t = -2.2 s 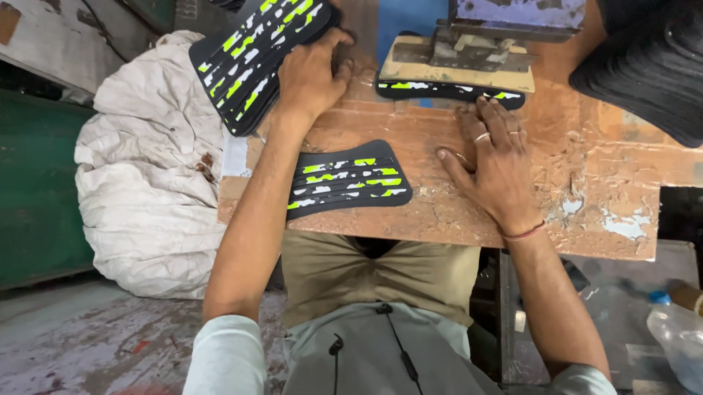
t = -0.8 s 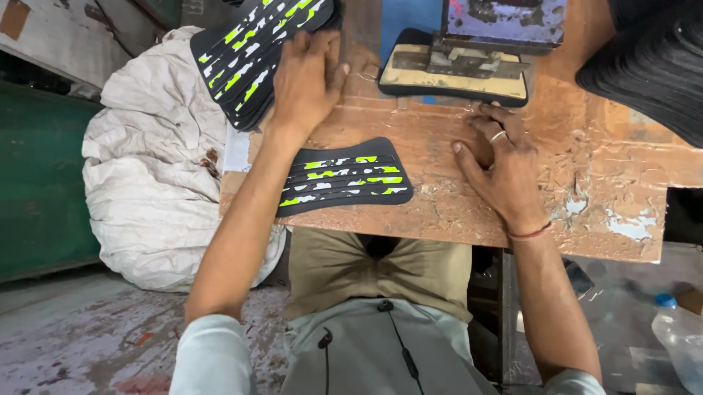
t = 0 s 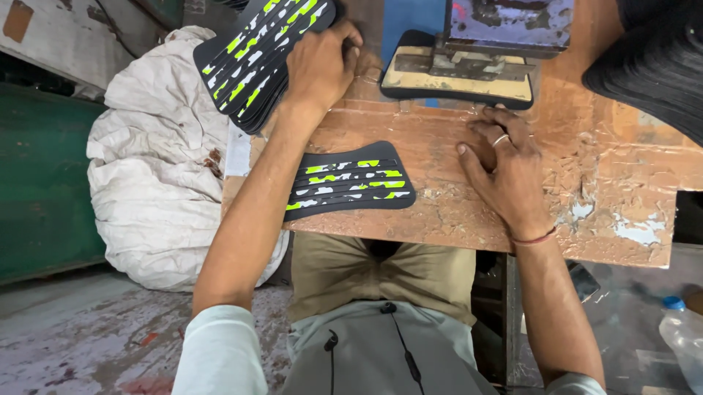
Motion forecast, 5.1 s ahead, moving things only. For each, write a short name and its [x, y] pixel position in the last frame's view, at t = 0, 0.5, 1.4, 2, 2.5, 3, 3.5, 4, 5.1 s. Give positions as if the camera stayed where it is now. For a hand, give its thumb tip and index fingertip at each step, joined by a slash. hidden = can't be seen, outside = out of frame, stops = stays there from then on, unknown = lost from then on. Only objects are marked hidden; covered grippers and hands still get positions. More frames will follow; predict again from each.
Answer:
strip of clear tape: hidden hidden hidden [365, 57] [487, 20] outside hidden hidden hidden
left hand: [352, 49]/[355, 39] [357, 51]/[353, 29] [350, 77]/[353, 63] [364, 63]/[368, 46] [456, 7]/outside outside [375, 83]/[371, 49] [387, 82]/[386, 65] [365, 86]/[359, 78]
right hand: [463, 148]/[472, 126] [467, 146]/[476, 124] [470, 150]/[480, 128] [473, 153]/[481, 130] [471, 151]/[478, 128] [461, 156]/[471, 133] [496, 116]/[504, 105] [429, 181]/[440, 136] unknown

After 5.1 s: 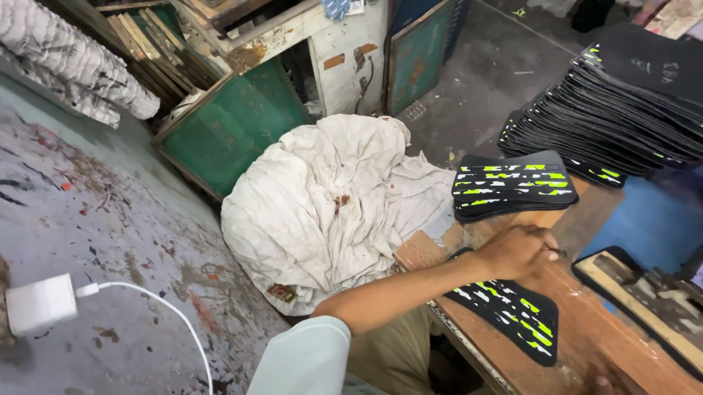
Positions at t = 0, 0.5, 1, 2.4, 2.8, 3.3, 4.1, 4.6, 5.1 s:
left hand: [554, 259]/[549, 250] [546, 261]/[545, 249] [549, 271]/[547, 259] [594, 255]/[592, 246] [594, 254]/[592, 247] [593, 254]/[592, 247] [604, 251]/[602, 249] [603, 252]/[599, 248] [589, 233]/[589, 225]

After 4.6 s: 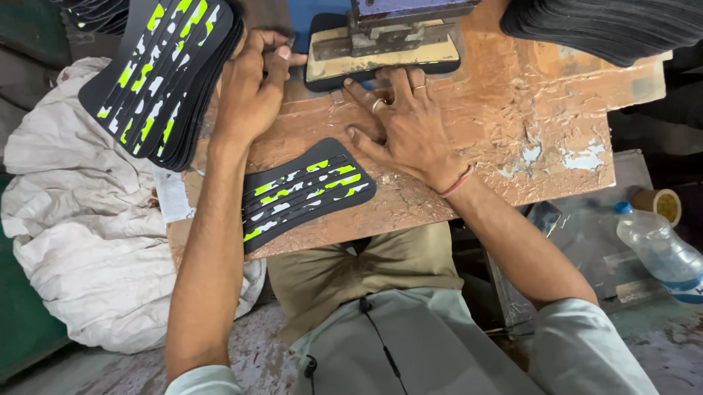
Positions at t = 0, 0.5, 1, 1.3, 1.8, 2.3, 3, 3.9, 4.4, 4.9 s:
left hand: [285, 49]/[284, 45] [256, 45]/[250, 35] [288, 86]/[282, 70] [290, 86]/[285, 70] [291, 84]/[297, 68] [294, 80]/[296, 68] [294, 100]/[301, 79] outside outside outside
right hand: [350, 131]/[350, 81] [350, 136]/[346, 90] [352, 139]/[347, 94] [351, 140]/[347, 96] [350, 141]/[347, 98] [346, 142]/[348, 94] [352, 140]/[349, 95] [388, 175]/[386, 135] stops

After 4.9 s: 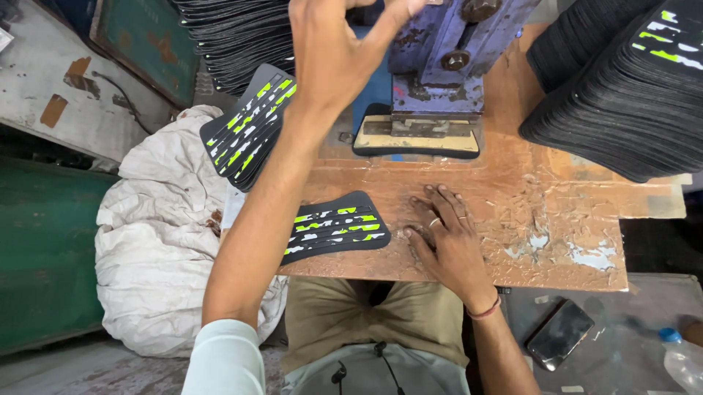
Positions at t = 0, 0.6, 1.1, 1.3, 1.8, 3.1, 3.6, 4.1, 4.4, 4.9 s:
black pad with green and white pattern: [332, 227] [332, 227] [332, 227] [332, 227] [332, 227] [332, 227] [319, 224] [272, 109] [276, 117] [253, 130]
black pad with green and white pattern: [672, 39] hidden hidden hidden hidden hidden hidden hidden [453, 216] [438, 198]
strip of clear tape: [428, 2] [330, 147] [341, 125] [339, 121] [339, 126] hidden hidden hidden hidden hidden
left hand: [409, 5]/[374, 7] [330, 146]/[320, 133] [343, 128]/[332, 119] [344, 133]/[330, 118] [344, 134]/[327, 114] [346, 174]/[331, 137] [303, 221]/[292, 206] [277, 147]/[232, 89] [274, 157]/[254, 98] [332, 159]/[305, 117]
right hand: [409, 233]/[414, 200] [408, 229]/[412, 197] [406, 227]/[411, 198] [406, 227]/[409, 198] [406, 227]/[409, 199] [407, 231]/[410, 202] [422, 247]/[430, 218] unknown

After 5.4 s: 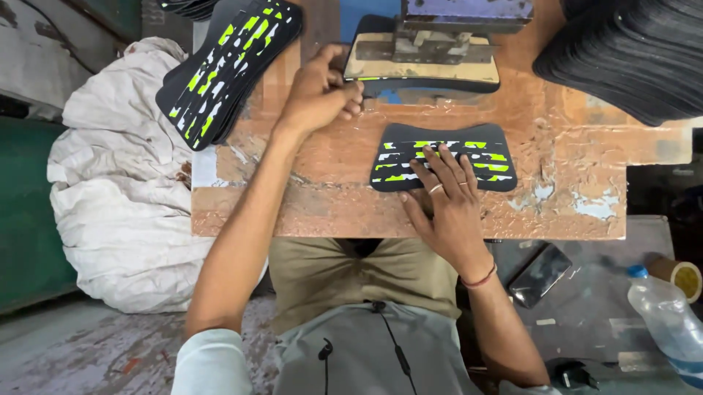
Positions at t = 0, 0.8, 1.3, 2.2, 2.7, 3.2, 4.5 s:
black pad with green and white pattern: [422, 83] [303, 183] [290, 176] [202, 72] [246, 44] [255, 68] [255, 68]
black pad with green and white pattern: [442, 159] [415, 91] [406, 86] [418, 100] stops
left hand: [362, 86]/[352, 47] [264, 184]/[270, 181] [234, 150]/[255, 168] [178, 87]/[156, 58] [245, 104]/[189, 51] [242, 109]/[194, 61] [307, 178]/[301, 170]
right hand: [405, 196]/[413, 164] [356, 134]/[371, 84] [372, 140]/[373, 105] [407, 205]/[411, 180] [412, 201]/[419, 177] [411, 201]/[416, 177] [602, 134]/[682, 90]

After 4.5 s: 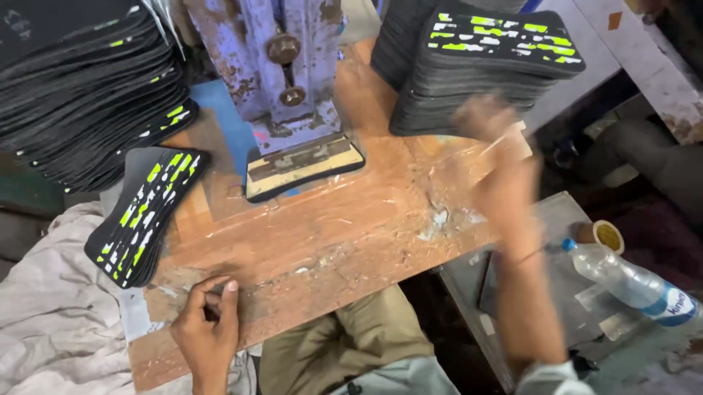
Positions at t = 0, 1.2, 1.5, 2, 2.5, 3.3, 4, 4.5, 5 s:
black pad with green and white pattern: [308, 183] [308, 183] [320, 174] [255, 276] [247, 274] [127, 222] [154, 210] stops
black pad with green and white pattern: [503, 38] [350, 224] [346, 227] [316, 180] [306, 188] [306, 188] [306, 188] [315, 173] [251, 289]
black pad with green and white pattern: hidden [442, 49] [442, 49] [442, 49] [459, 53] [483, 57] [356, 225] [355, 226] [324, 180]
left hand: [231, 285]/[223, 279] [267, 199]/[233, 173] [278, 197]/[272, 178] [219, 309]/[215, 317] [217, 309]/[216, 305] [111, 261]/[103, 251] [240, 253]/[211, 231] [274, 193]/[267, 173] [220, 313]/[218, 314]
right hand: [435, 164]/[461, 120] [346, 257]/[346, 226] [338, 278]/[335, 238] [297, 231]/[295, 182] [312, 254]/[301, 212] [486, 89]/[511, 50] [351, 255]/[352, 223] [347, 275]/[343, 232] [305, 228]/[306, 179]

